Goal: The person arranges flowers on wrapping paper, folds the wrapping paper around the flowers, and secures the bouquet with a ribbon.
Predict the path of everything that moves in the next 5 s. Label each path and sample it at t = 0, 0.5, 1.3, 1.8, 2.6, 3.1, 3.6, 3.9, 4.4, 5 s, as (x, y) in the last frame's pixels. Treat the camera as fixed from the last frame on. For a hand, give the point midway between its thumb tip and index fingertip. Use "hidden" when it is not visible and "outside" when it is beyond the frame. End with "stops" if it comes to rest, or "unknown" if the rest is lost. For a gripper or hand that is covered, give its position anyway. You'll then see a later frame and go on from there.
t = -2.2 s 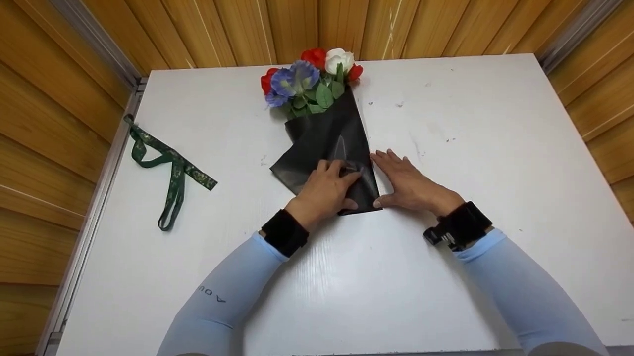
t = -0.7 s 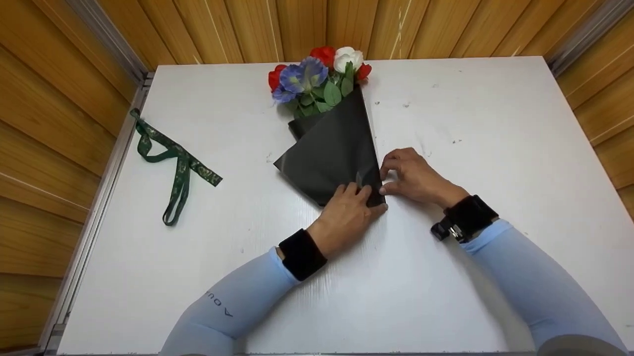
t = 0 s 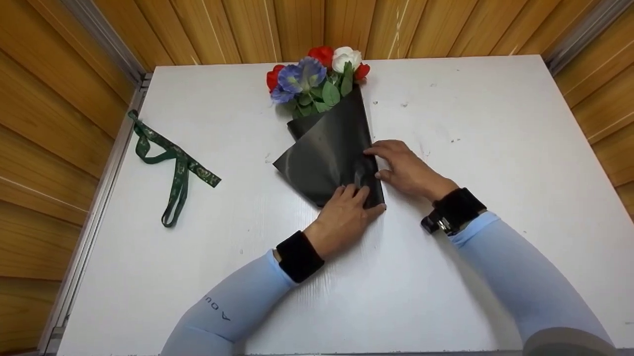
flower bouquet in black wrapping paper: (328, 126) (336, 127) (335, 127) (344, 130) stops
left hand: (380, 214) (370, 222) (368, 224) (354, 218) (360, 223) stops
right hand: (377, 167) (374, 186) (382, 155) (370, 180) (379, 157) (371, 174) (379, 149) (381, 144) (387, 129) (381, 152)

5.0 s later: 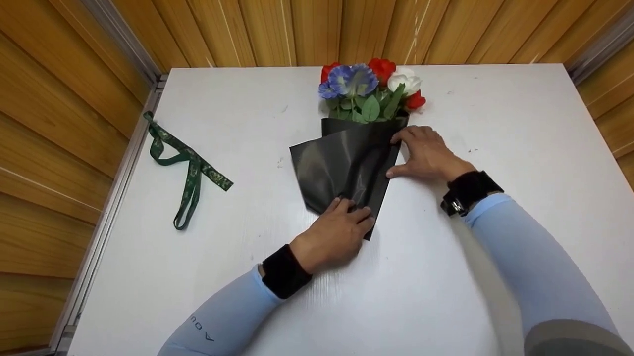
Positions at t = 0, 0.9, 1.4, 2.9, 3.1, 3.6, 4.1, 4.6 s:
left hand: (373, 231) (372, 243) (370, 249) (371, 247) (370, 247) (370, 248) (366, 241) (370, 227)
right hand: (395, 160) (391, 184) unknown

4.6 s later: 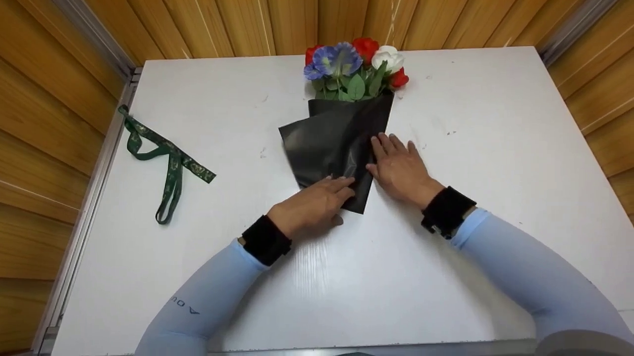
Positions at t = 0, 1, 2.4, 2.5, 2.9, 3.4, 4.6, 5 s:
left hand: (354, 211) (342, 222) (341, 226) (337, 226) (351, 217) (342, 194) (335, 196) (336, 183)
right hand: (374, 162) (356, 221) (355, 222) (356, 222) (369, 207) (345, 162) (352, 172) (356, 161)

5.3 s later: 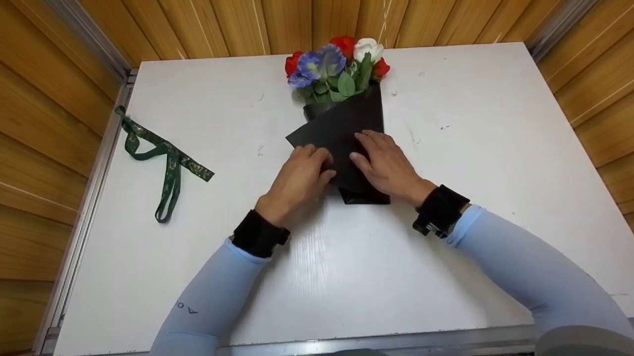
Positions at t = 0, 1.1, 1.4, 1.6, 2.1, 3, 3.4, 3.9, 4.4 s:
left hand: (336, 171) (350, 193) (342, 195) (338, 193) (376, 205) (380, 209) stops
right hand: (360, 149) (389, 200) (395, 201) (395, 202) (391, 201) (391, 152) (389, 165) (386, 140) (385, 108)

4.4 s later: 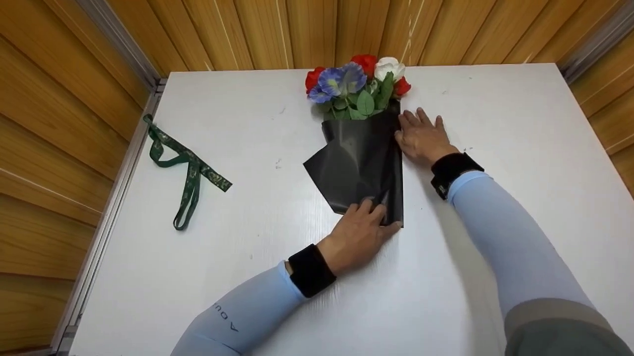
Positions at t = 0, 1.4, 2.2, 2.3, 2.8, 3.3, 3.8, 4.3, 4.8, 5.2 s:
flower bouquet in black wrapping paper: (360, 135) (363, 134) (361, 135) (360, 135) (366, 133) (417, 126) (453, 122) (464, 120) stops
left hand: (397, 231) (353, 194) (333, 170) (332, 170) (334, 175) (333, 178) stops
right hand: (405, 127) (362, 155) (363, 153) (360, 157) (359, 164) (409, 155) (445, 151) (457, 147) (452, 141) (419, 151)

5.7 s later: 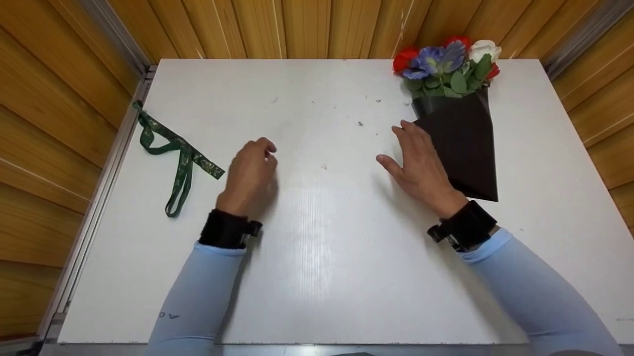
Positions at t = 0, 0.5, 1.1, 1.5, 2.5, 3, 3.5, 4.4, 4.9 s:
green ribbon with gold pattern: (183, 148) (182, 147) (262, 176) (303, 195) (334, 171) (325, 186) (305, 189) (303, 195) (303, 181)
left hand: (276, 156) (183, 149) (296, 162) (319, 167) (265, 173) (222, 180) (179, 188) (177, 185) (177, 182)
right hand: (393, 146) (379, 167) (348, 170) (328, 174) (384, 181) (413, 199) (420, 198) (398, 206) (410, 193)

